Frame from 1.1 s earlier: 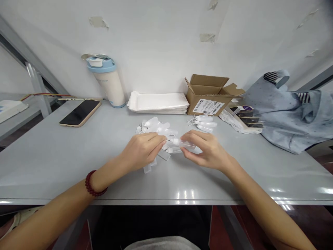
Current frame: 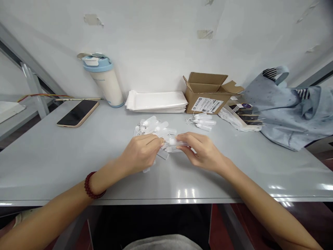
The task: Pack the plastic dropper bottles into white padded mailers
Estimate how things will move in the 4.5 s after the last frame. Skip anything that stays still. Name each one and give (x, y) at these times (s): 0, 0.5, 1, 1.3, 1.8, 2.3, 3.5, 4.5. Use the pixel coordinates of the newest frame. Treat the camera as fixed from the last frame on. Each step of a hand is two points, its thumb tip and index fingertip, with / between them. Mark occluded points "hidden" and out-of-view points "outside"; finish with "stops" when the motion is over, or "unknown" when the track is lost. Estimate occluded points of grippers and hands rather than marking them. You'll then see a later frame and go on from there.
left hand: (160, 143)/(163, 149) (164, 141)/(163, 143) (161, 140)/(160, 150) (163, 143)/(160, 154) (163, 144)/(159, 155) (159, 135)/(160, 146) (159, 138)/(159, 144) (161, 143)/(162, 148)
right hand: (180, 146)/(176, 143) (180, 144)/(175, 140) (180, 144)/(173, 141) (180, 145)/(172, 145) (179, 146)/(173, 146) (179, 142)/(174, 139) (179, 143)/(175, 136) (180, 144)/(173, 139)

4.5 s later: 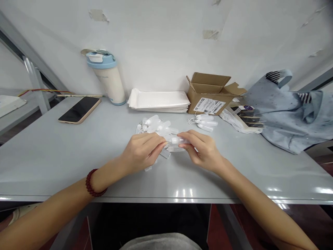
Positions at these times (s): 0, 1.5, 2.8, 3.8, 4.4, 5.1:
small translucent dropper bottle: hidden (196, 122) (180, 137) stops
left hand: (164, 142)/(164, 147) (161, 136)/(157, 142) (162, 136)/(165, 144) stops
right hand: (183, 143)/(176, 138) (198, 122)/(191, 118) (187, 140)/(176, 136) (189, 139)/(176, 136) (189, 142)/(174, 138) (185, 141)/(174, 135)

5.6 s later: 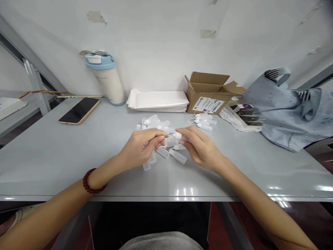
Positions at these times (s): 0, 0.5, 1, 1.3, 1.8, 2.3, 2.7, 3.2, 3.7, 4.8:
small translucent dropper bottle: (181, 137) (178, 139) (177, 139) (176, 140) (174, 141) (177, 139) (175, 142) (174, 144) (177, 140) (174, 143)
left hand: (161, 136)/(167, 141) (162, 137)/(168, 141) (162, 138)/(167, 143) (163, 140)/(167, 145) (163, 142)/(168, 148) (165, 140)/(168, 140) (164, 143)/(167, 147) (165, 145)/(168, 149) (166, 141)/(168, 140) (165, 145)/(166, 148)
right hand: (183, 141)/(175, 132) (182, 143)/(173, 136) (181, 143)/(173, 136) (181, 144)/(172, 137) (180, 146)/(170, 140) (180, 143)/(171, 135) (179, 145)/(169, 141) (180, 146)/(170, 144) (181, 143)/(173, 138) (180, 143)/(173, 141)

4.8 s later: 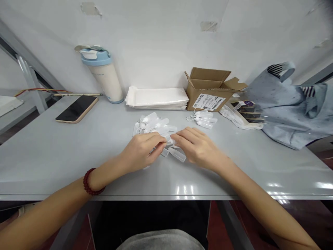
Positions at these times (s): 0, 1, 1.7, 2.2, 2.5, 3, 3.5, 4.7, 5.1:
small translucent dropper bottle: hidden (204, 125) (184, 128) (182, 131) (182, 132) (181, 136) stops
left hand: (164, 144)/(165, 146) (161, 140)/(155, 147) (159, 135)/(161, 131) (160, 139)/(162, 141) (161, 142)/(162, 145) stops
right hand: (179, 141)/(172, 139) (203, 127)/(204, 123) (189, 126)/(181, 127) (187, 129)/(180, 130) (187, 129)/(179, 130) (186, 132)/(178, 134) (186, 132)/(178, 135) (183, 134)/(176, 136) (182, 134)/(175, 135)

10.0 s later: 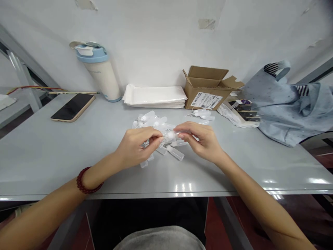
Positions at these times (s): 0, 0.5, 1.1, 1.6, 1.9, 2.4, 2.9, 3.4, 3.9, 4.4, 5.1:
small translucent dropper bottle: (175, 135) (176, 134) (175, 133) (147, 116) stops
small translucent dropper bottle: (203, 123) (203, 123) (203, 123) (202, 125) (202, 125) (199, 126) (176, 133) (172, 135) stops
left hand: (160, 137)/(161, 143) (160, 137)/(160, 142) (159, 134)/(159, 138) (144, 124)/(142, 130) (143, 121)/(130, 135) (151, 126)/(138, 140) (161, 136)/(162, 129) (161, 137)/(162, 139) (162, 137)/(162, 142) (163, 140)/(164, 145) (163, 142)/(164, 146)
right hand: (179, 134)/(174, 133) (180, 133)/(174, 132) (178, 135)/(175, 131) (200, 127)/(197, 122) (198, 127)/(199, 122) (192, 127)/(192, 121) (179, 136)/(171, 135) (180, 139)/(170, 135) (182, 137)/(172, 135) (180, 138)/(171, 134) (179, 140)/(170, 135)

